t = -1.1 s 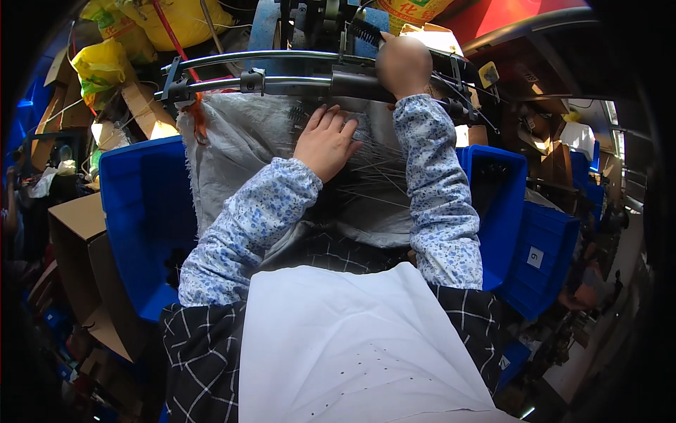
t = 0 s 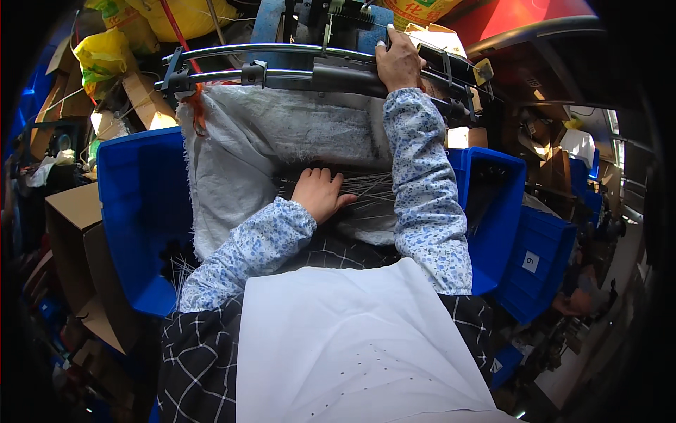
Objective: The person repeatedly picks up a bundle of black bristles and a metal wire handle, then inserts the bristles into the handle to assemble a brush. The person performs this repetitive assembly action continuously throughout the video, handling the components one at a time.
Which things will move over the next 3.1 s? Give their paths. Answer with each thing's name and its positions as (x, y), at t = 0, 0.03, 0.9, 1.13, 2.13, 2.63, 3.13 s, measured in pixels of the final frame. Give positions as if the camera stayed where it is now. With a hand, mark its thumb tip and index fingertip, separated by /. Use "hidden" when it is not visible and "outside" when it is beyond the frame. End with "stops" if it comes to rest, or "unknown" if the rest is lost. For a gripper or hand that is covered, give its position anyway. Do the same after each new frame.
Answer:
black-bristled brush with twisted wire handle: (401, 36) (400, 35) (385, 33) (423, 49) (410, 203) (362, 223) (342, 228)
bundle of black wire brushes: (342, 188) (341, 188) (344, 191) (346, 189) (355, 222) stops
left hand: (351, 197)/(336, 177) (351, 197)/(336, 177) (352, 199)/(338, 181) (349, 195)/(337, 175) (273, 197)/(270, 180) (234, 189)/(227, 179) (235, 188)/(228, 178)
right hand: (381, 42)/(391, 28) (380, 42)/(390, 27) (371, 41)/(380, 29) (406, 43)/(413, 33) (422, 166)/(412, 160) (383, 174)/(366, 174) (367, 174)/(351, 179)

